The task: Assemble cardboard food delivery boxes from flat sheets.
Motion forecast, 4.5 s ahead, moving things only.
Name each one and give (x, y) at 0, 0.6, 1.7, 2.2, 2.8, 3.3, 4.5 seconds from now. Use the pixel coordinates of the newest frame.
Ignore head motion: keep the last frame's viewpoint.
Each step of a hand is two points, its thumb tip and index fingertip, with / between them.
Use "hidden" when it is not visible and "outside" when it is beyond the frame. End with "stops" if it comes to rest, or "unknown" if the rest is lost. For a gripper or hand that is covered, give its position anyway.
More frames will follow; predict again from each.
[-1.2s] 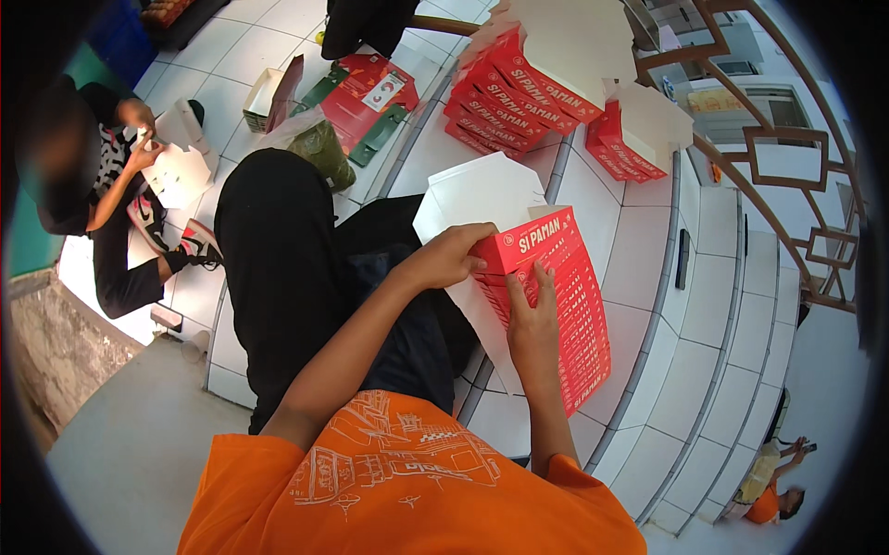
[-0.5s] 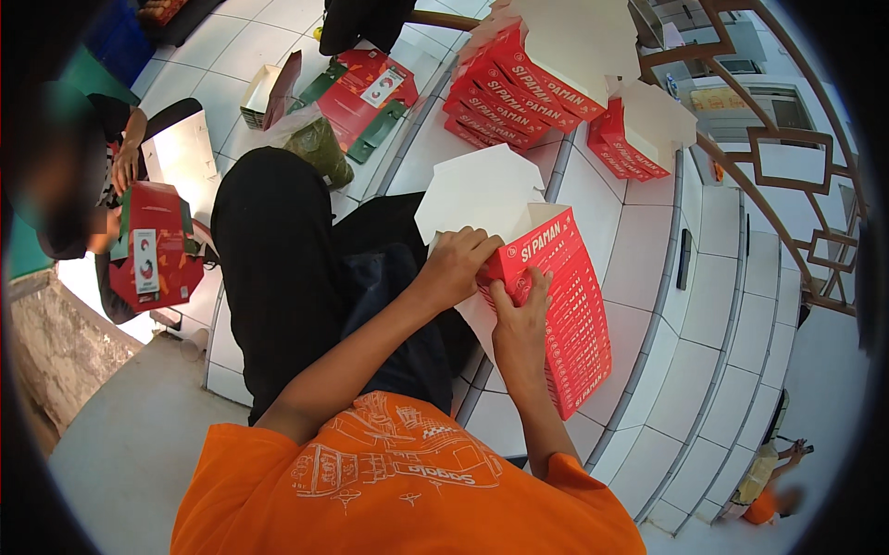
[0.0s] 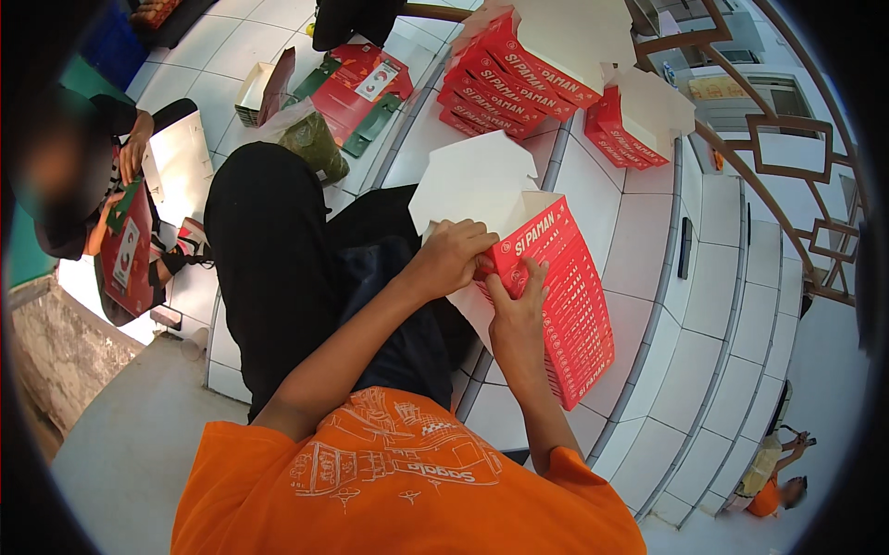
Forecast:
red and white SI PAMAN food box: (495, 208) (496, 212) (489, 234) (490, 228) (626, 167) (717, 132) (636, 127)
nested stack of red food boxes: (563, 330) (542, 334) (553, 323) (568, 335) (403, 262) (403, 262) (533, 318)
red and white SI PAMAN food box: hidden hidden hidden hidden hidden (452, 285) (491, 212)
left hand: (481, 254)/(493, 244) (465, 258)/(483, 250) (487, 305)/(486, 284) (486, 289)/(488, 272) (634, 453)/(669, 420) (384, 541)/(413, 510) (445, 249)/(471, 240)
right hand: (502, 294)/(490, 270) (485, 284)/(484, 270) (535, 205)/(530, 206) (545, 192)/(535, 203) (640, 150)/(642, 134) (695, 165)/(700, 158) (547, 262)/(548, 246)

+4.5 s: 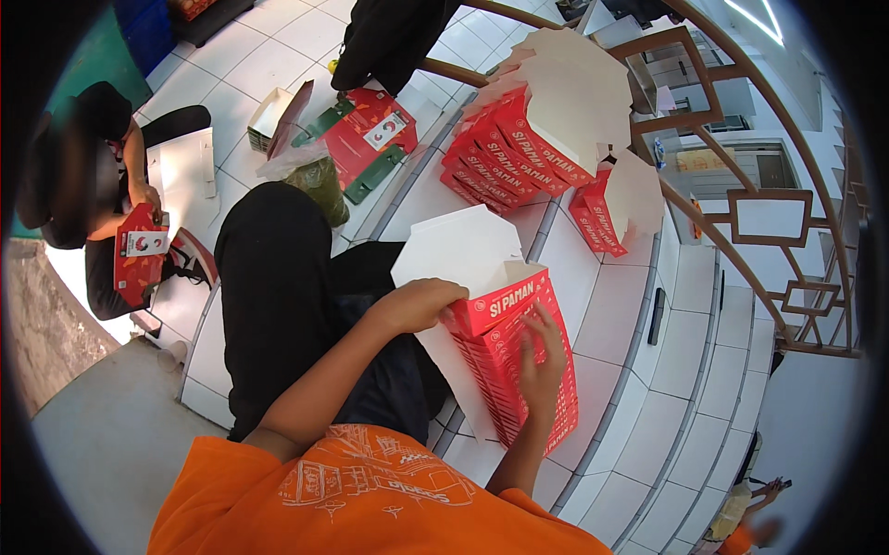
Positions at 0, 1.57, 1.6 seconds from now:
nested stack of red food boxes: (514, 377) (517, 363) (514, 357)
red and white SI PAMAN food box: (479, 275) (496, 275) (500, 277)
left hand: (433, 305)/(458, 299) (476, 302)/(485, 289) (482, 303)/(491, 291)
right hand: (528, 327)/(530, 312) (485, 319)/(485, 299) (492, 313)/(498, 298)

